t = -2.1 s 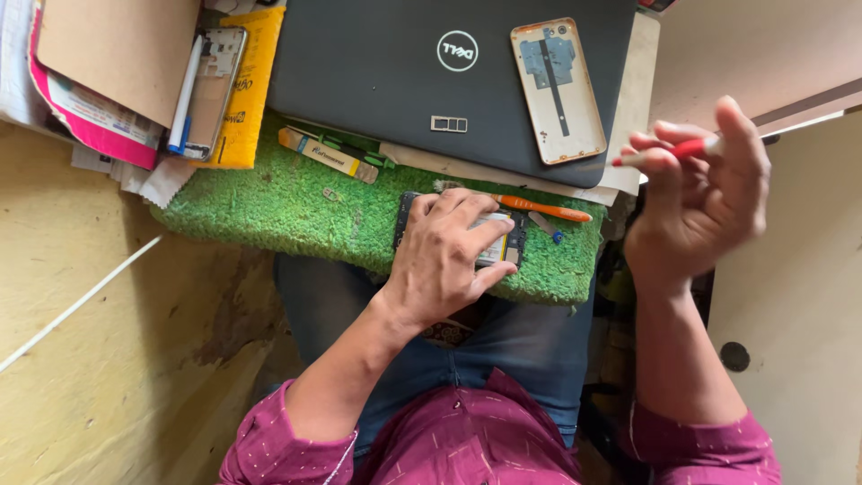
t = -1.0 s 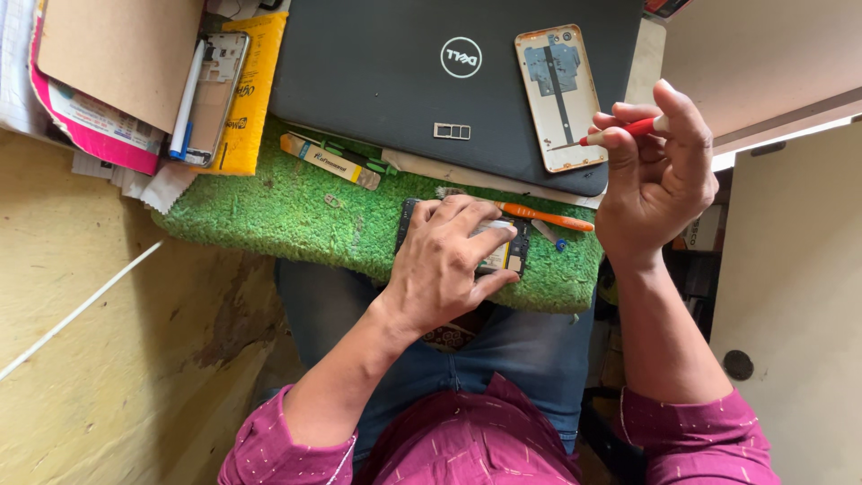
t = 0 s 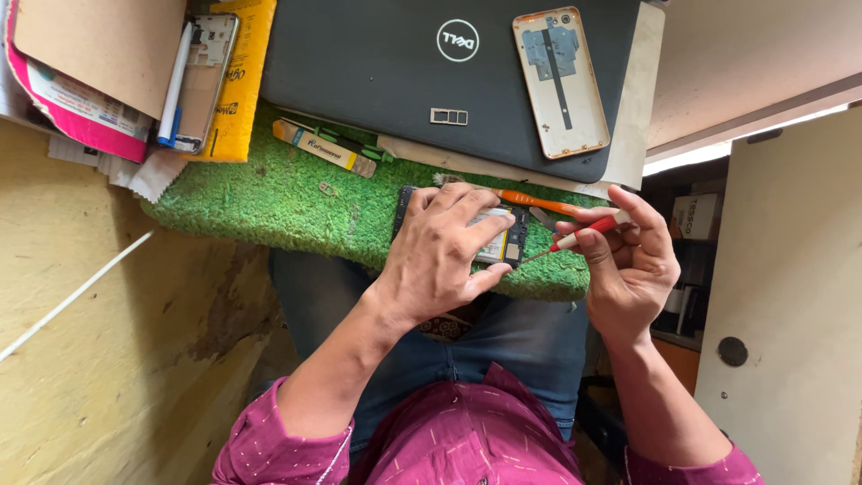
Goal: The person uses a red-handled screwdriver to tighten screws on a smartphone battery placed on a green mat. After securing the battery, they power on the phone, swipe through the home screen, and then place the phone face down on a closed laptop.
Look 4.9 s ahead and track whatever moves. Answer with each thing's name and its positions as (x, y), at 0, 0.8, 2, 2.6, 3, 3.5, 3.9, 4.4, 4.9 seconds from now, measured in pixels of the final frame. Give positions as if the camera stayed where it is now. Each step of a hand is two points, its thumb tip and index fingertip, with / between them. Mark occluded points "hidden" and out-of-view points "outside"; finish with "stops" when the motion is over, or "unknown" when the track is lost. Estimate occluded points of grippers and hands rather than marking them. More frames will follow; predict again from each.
red-handled screwdriver: (579, 237) (580, 283) (631, 308) (663, 355) (635, 371) (658, 424) (669, 457) outside outside
opened smartphone with exposed battery: (462, 228) (451, 272) (489, 296) (517, 312) (509, 306) (531, 353) (526, 375) (562, 394) (576, 383)
left hand: (505, 275)/(508, 221) (499, 322)/(503, 260) (548, 348)/(544, 284) (573, 364)/(574, 302) (546, 355)/(562, 296) (570, 397)/(591, 341) (568, 428)/(589, 365) (608, 454)/(634, 382) (622, 445)/(640, 367)
right hand: (585, 240)/(613, 198) (585, 280)/(617, 235) (638, 317)/(675, 271) (652, 342)/(700, 313) (608, 365)/(649, 351) (665, 420)/(670, 406) (677, 455)/(678, 436) outside outside/(779, 475)

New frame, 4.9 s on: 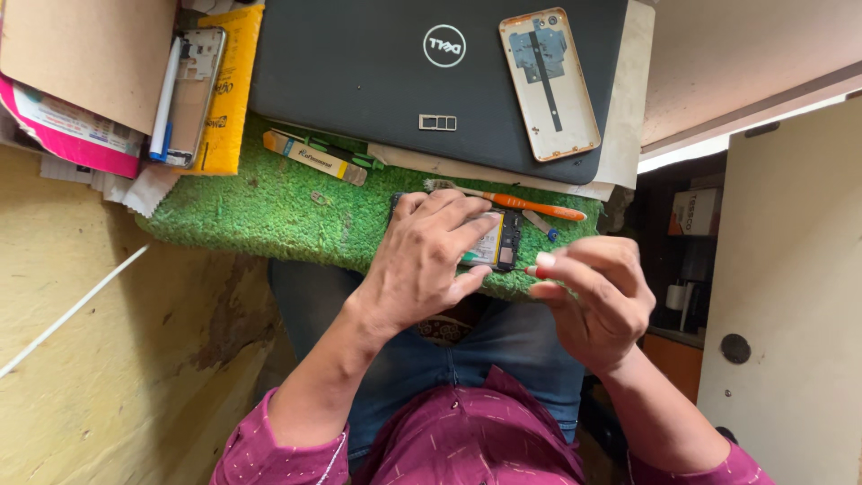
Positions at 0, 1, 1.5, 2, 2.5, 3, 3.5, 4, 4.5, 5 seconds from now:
red-handled screwdriver: (540, 271) (584, 286) (635, 307) outside outside outside (809, 294) (767, 258) (774, 227) (790, 208)
opened smartphone with exposed battery: (457, 232) (497, 250) (523, 262) (547, 274) (566, 384) (580, 365) (576, 342) (598, 286) (609, 254) (618, 231)
left hand: (485, 273)/(494, 219) (509, 292)/(522, 216) (534, 305)/(551, 228) (557, 321)/(589, 256) (580, 439)/(614, 365) (592, 411)/(623, 350) (592, 392)/(625, 327) (609, 339)/(645, 270) (619, 308)/(658, 238) (627, 285)/(666, 213)
right hand: (525, 279)/(541, 254) (596, 294)/(599, 286) (631, 305)/(659, 292) (827, 214)/outside outside outside (818, 287)/outside (780, 256)/(828, 193) (788, 226)/(834, 164) (801, 209)/(857, 146)

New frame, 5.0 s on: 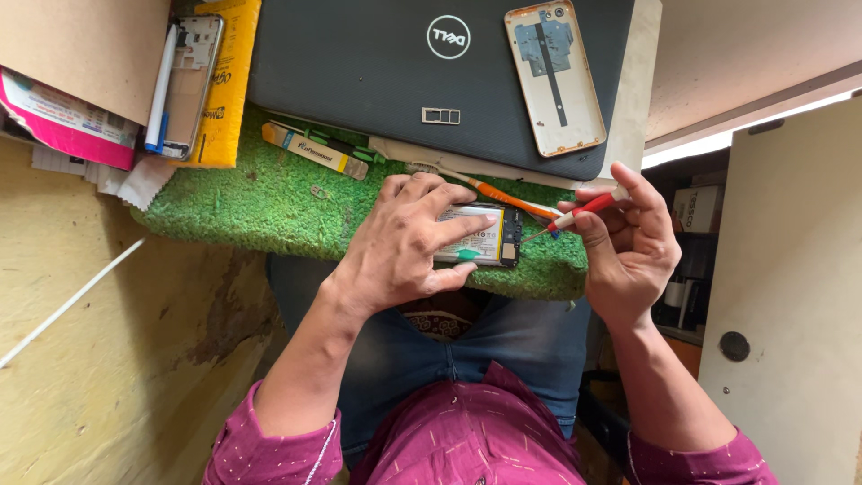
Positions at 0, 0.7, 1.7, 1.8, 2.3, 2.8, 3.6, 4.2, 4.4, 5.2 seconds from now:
red-handled screwdriver: (578, 214) (582, 190) (560, 140) (564, 118) (543, 86) (530, 60) (510, 84) (519, 91) (507, 96) (552, 79)
opened smartphone with exposed battery: (457, 232) (465, 203) (470, 150) (470, 143) (465, 109) (458, 81) (447, 109) (444, 116) stops
left hand: (466, 272)/(488, 218) (474, 242)/(495, 187) (481, 191)/(500, 135) (483, 180)/(501, 123) (478, 149)/(499, 90) (470, 120)/(487, 58) (458, 145)/(471, 92) (454, 153)/(468, 100) stops
right hand: (584, 215)/(617, 169) (574, 196)/(616, 151) (549, 141)/(566, 111) (557, 127)/(567, 94) (542, 78)/(547, 51) (521, 58)/(531, 26) (507, 82)/(507, 59) (498, 90)/(517, 63) (502, 100)/(502, 75) (535, 85)/(560, 40)

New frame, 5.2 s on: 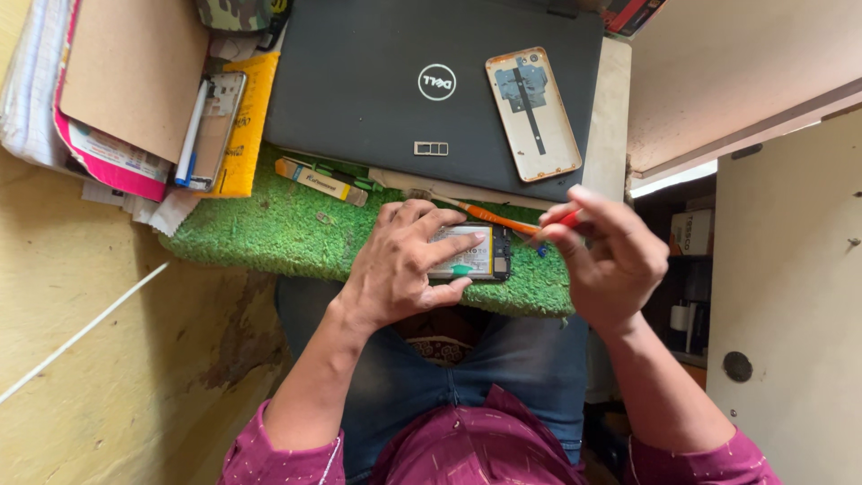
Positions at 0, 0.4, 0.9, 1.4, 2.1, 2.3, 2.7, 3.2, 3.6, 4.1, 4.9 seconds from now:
red-handled screwdriver: (563, 224) (605, 151) (581, 138) (596, 132) (594, 130) (599, 137) (594, 141) (595, 180) (564, 202) (561, 199) (556, 205)
right hand: (544, 226)/(570, 189) (608, 147)/(652, 110) (580, 135)/(616, 96) (596, 127)/(632, 96) (596, 122)/(634, 91) (596, 126)/(631, 90) (598, 128)/(637, 89) (598, 172)/(627, 130) (569, 193)/(590, 151) (564, 191)/(584, 151) (557, 200)/(578, 157)

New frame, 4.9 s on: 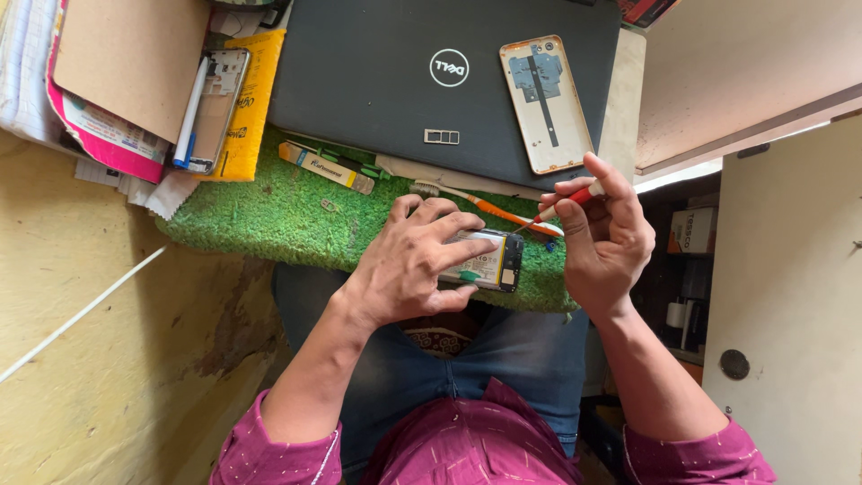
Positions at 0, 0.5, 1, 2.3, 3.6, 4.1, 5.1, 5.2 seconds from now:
red-handled screwdriver: (562, 205) (560, 207) (558, 210) (536, 231) (525, 231) (521, 234) (541, 223) (570, 201)
right hand: (563, 200)/(585, 157) (557, 205)/(580, 162) (552, 206)/(577, 162) (517, 229)/(530, 201) (529, 227)/(524, 206) (525, 228)/(517, 206) (529, 215)/(543, 183) (557, 190)/(577, 159)

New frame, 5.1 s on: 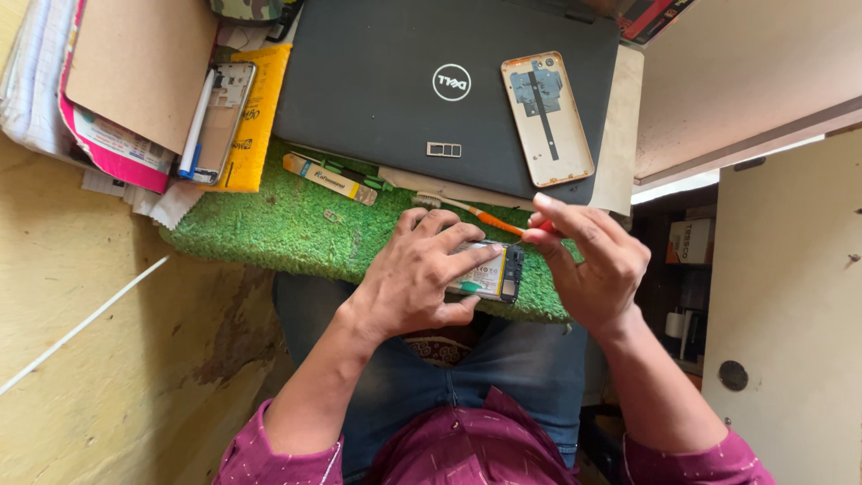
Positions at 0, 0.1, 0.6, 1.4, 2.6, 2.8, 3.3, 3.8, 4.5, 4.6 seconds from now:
red-handled screwdriver: (547, 226) (575, 204) (591, 129) (621, 147) (577, 221) (577, 221) (565, 240) (553, 242) (556, 237) (551, 229)
right hand: (535, 218)/(548, 187) (563, 194)/(582, 163) (590, 116)/(619, 78) (618, 142)/(650, 109) (583, 212)/(603, 174) (583, 213)/(603, 173) (545, 233)/(565, 208) (541, 235)/(549, 211) (540, 238)/(556, 210) (540, 242)/(543, 214)

